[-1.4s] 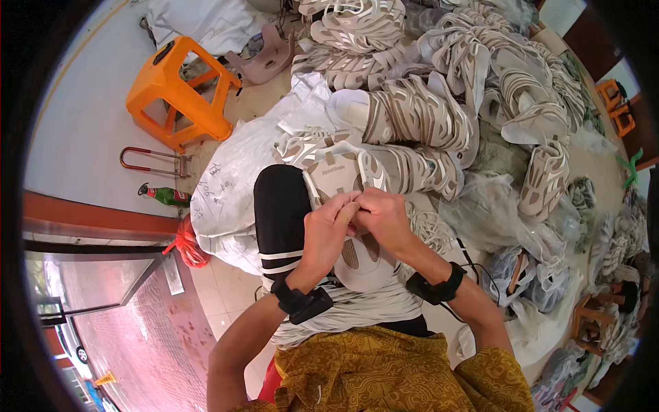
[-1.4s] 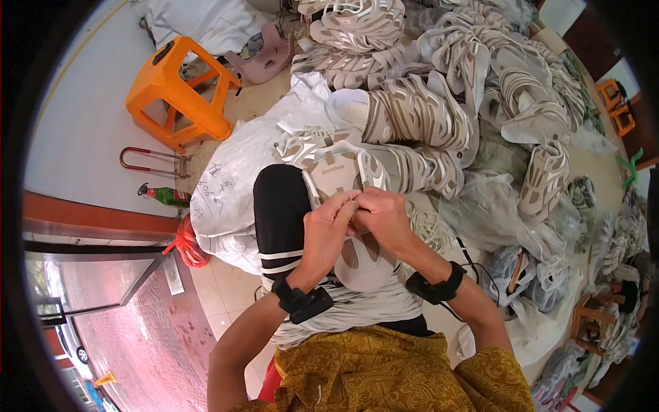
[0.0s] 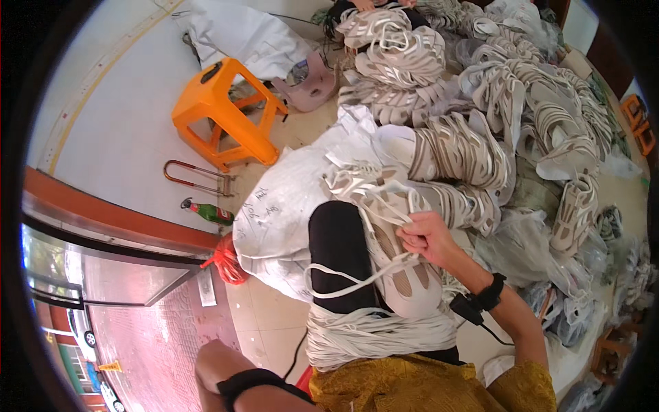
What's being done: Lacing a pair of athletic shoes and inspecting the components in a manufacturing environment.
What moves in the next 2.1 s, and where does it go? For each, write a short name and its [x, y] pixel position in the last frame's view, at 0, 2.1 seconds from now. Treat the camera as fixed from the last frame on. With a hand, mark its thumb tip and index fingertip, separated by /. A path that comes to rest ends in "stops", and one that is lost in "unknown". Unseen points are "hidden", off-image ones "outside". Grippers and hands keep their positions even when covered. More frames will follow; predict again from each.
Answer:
off-white flat shoelace: [360, 282] [423, 236]
right hand: [405, 227]/[408, 234] outside

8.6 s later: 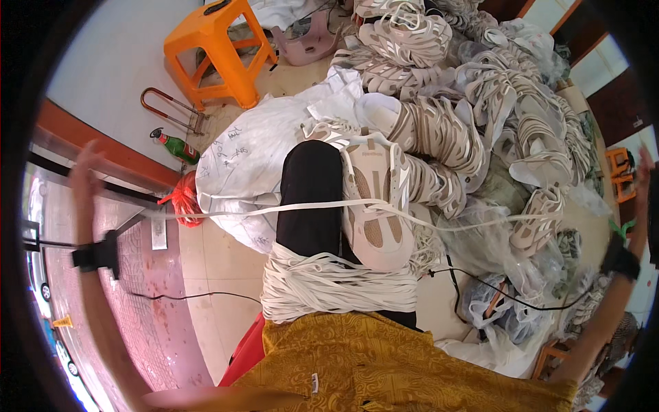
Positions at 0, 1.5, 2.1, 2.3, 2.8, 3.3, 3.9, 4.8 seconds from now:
beige athletic shoe upper: [376, 203] [370, 206] [361, 213] stops
off-white flat shoelace: [373, 205] [361, 208] [361, 219] [359, 217] [359, 214] [359, 217] [369, 215] [372, 218]
left hand: [91, 161]/[99, 154] [347, 213]/[348, 208] [344, 214]/[337, 211] [350, 210]/[345, 220] [353, 193]/[346, 194] [342, 210]/[333, 207] [369, 195]/[366, 194] [376, 200]/[376, 204]

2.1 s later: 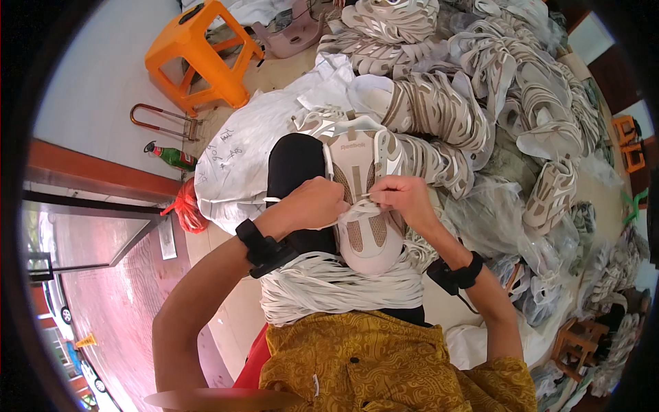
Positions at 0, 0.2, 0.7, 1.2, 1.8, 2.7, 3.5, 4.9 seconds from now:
off-white flat shoelace: [359, 209] [356, 207] [356, 204] [357, 207] [368, 203] [371, 207] [381, 210] [365, 196]
left hand: [340, 204]/[334, 202] [346, 200]/[342, 211] [348, 182]/[340, 183] [338, 200]/[329, 198] [365, 182]/[363, 181] [374, 187]/[375, 191] [376, 196]/[372, 197] [214, 151]/[215, 142]
right hand: [377, 196]/[375, 196] [372, 206]/[372, 203] [382, 206]/[382, 204] [379, 209]/[381, 207] [388, 202]/[389, 204] [385, 203]/[391, 201] [392, 200]/[391, 183] [487, 132]/[487, 122]

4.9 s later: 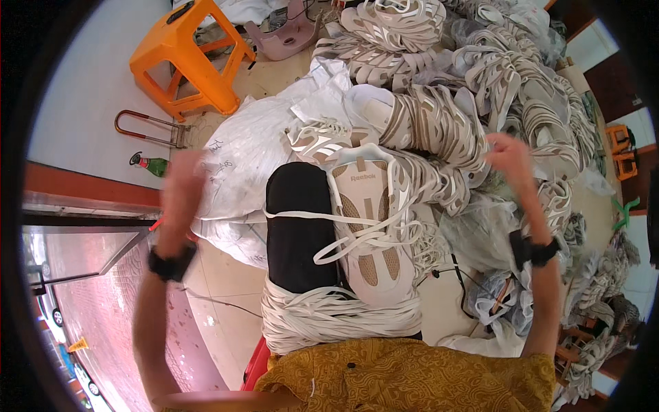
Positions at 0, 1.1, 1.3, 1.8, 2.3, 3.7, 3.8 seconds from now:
left hand: [204, 177]/[205, 166] [335, 224]/[346, 212] [346, 248]/[357, 234] [352, 238]/[356, 234] [347, 246]/[356, 235] [342, 246]/[347, 241] [344, 245]/[349, 240]
right hand: [491, 161]/[492, 150] [453, 170]/[449, 166] [410, 213]/[404, 201] [386, 225]/[380, 214] [400, 204]/[397, 203] [368, 224]/[362, 211] [371, 222]/[365, 207]

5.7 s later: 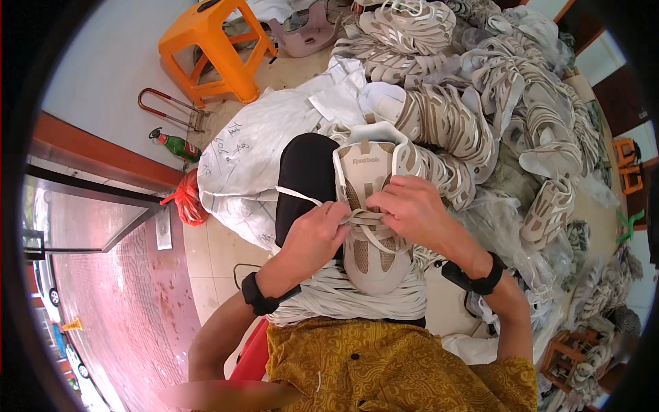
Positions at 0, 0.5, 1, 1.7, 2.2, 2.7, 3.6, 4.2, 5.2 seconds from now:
off-white flat shoelace: [366, 218] [367, 216] [369, 218] [373, 205] [374, 204] [369, 206] [368, 196] [377, 198] [375, 201]
left hand: [344, 226]/[346, 218] [337, 220]/[344, 214] [346, 219]/[353, 211] [252, 203]/[253, 206] [270, 187]/[271, 173] [351, 215]/[355, 208] [370, 217]/[369, 210] [369, 215]/[367, 212] [371, 223]/[368, 219]
right hand: [387, 213]/[379, 206] [385, 207]/[377, 193] [377, 210]/[384, 212] [406, 184]/[408, 191] [399, 200]/[399, 199] [391, 204]/[377, 189] [391, 199]/[382, 182] [390, 214]/[382, 197] [391, 216]/[383, 204]

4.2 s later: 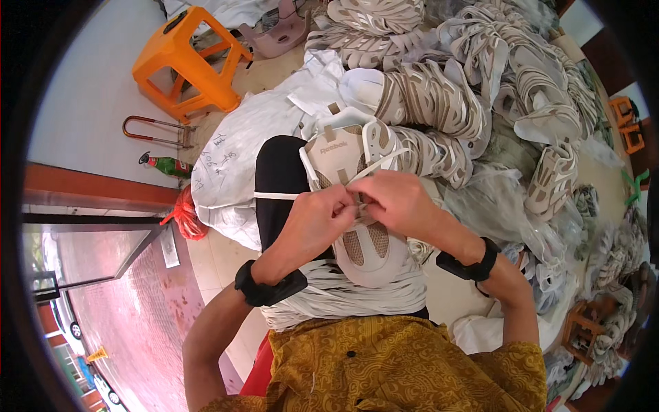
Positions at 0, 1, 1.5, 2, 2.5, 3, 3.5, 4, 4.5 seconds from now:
off-white flat shoelace: [354, 193] [351, 196] [353, 200] [351, 200] [345, 200] [350, 198] [346, 200] [345, 200] [336, 205]
left hand: [348, 212]/[346, 208] [350, 220]/[348, 216] [349, 218]/[352, 225] [328, 203]/[332, 196] [343, 220]/[342, 211] [349, 217]/[349, 227] [316, 201]/[311, 187] [311, 202]/[308, 197] [254, 209]/[255, 208]
right hand: [370, 207]/[358, 191] [370, 210]/[358, 199] [378, 218]/[360, 198] [379, 214]/[375, 205] [362, 217]/[364, 213] [369, 218]/[371, 211] [366, 213]/[374, 207] [366, 211]/[382, 203] [377, 180]/[385, 173]

